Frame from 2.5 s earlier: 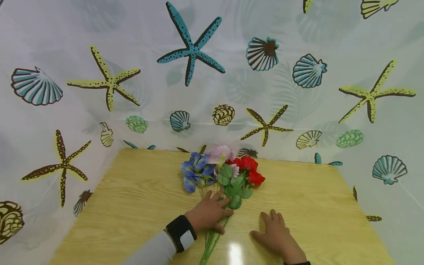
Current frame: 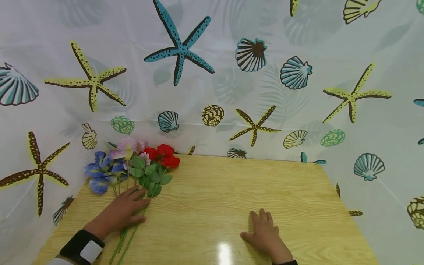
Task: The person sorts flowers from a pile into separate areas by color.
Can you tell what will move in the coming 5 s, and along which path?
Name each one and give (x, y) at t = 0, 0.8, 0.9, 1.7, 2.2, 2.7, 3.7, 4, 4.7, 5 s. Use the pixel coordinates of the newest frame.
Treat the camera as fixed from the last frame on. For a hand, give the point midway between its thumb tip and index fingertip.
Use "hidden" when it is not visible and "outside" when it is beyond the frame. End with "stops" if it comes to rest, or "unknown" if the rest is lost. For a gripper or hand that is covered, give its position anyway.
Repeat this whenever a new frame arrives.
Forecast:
red rose: (156, 184) (156, 185) (156, 183) (190, 180) (213, 185) (224, 188) (236, 190) (252, 190) (309, 198) (326, 199)
left hand: (154, 205) (149, 213) (151, 212) (191, 201) (210, 211) (217, 220) (207, 205) (188, 204) (146, 191) (135, 191)

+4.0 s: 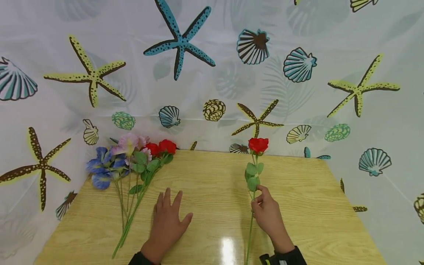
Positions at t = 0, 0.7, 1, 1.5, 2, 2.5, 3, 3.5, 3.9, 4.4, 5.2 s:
red rose: (254, 186) (312, 194) (330, 196) (327, 197) stops
pink flower: (127, 149) (127, 149) (127, 149) (127, 149) (127, 149) (125, 150) (127, 150) (157, 157) (185, 165) (217, 181) (225, 186)
left hand: (190, 199) (147, 187) (136, 187) (133, 194) (134, 190) (132, 191) (141, 187) (167, 193) (193, 204) (215, 227) (221, 233)
right hand: (253, 190) (313, 201) (329, 201) (326, 203) (324, 203) (312, 192) (303, 188) (298, 181) (261, 186) (223, 194) (224, 199)

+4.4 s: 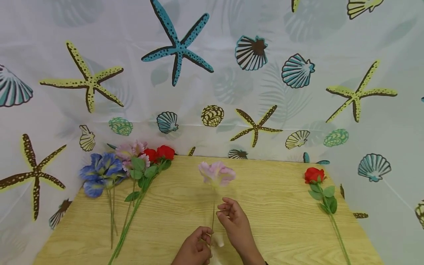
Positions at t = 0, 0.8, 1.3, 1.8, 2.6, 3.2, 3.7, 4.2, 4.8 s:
pink flower: (215, 188) (224, 192) (230, 190) (255, 186) (289, 193) (292, 195) stops
left hand: (213, 235) (220, 241) (218, 232) (199, 220) (153, 199) (122, 207) (114, 209) (113, 207) (120, 201)
right hand: (222, 201) (223, 206) (228, 204) (252, 199) (288, 200) (294, 199) (298, 191) (304, 194) (304, 193)

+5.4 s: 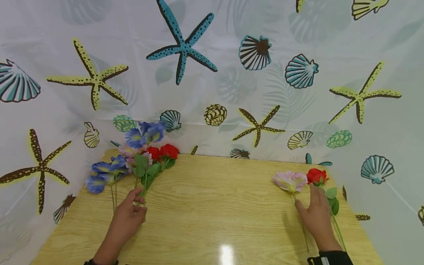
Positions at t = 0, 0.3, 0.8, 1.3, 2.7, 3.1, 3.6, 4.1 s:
blue flower: (144, 149) (178, 149) (211, 167) (235, 176) (239, 181) (248, 179) (256, 185) (260, 188)
left hand: (151, 194) (173, 196) (200, 214) (220, 225) (225, 228) (224, 227) (197, 214) (160, 203)
right hand: (301, 189) (292, 187) (256, 196) (228, 192) (232, 195) (241, 194) (256, 194) (262, 198)

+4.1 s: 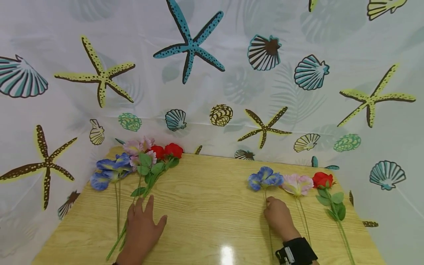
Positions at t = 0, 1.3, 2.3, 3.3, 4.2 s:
red rose: (148, 174) (146, 180) (184, 177) (218, 189) (227, 191)
left hand: (163, 203) (138, 211) (180, 213) (215, 232) (219, 226)
right hand: (266, 201) (277, 199) (250, 201) (220, 200) (225, 201)

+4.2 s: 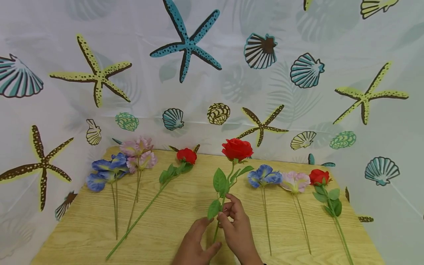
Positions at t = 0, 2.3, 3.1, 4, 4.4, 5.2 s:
red rose: (225, 189) (344, 204) stops
red rose: (162, 187) (162, 187) (162, 187) (164, 193) (164, 192) (183, 188)
left hand: (218, 224) (167, 198) (165, 199) (157, 213) (159, 209) (183, 208)
right hand: (223, 199) (340, 213) (333, 210) (316, 192) (310, 193) (271, 193)

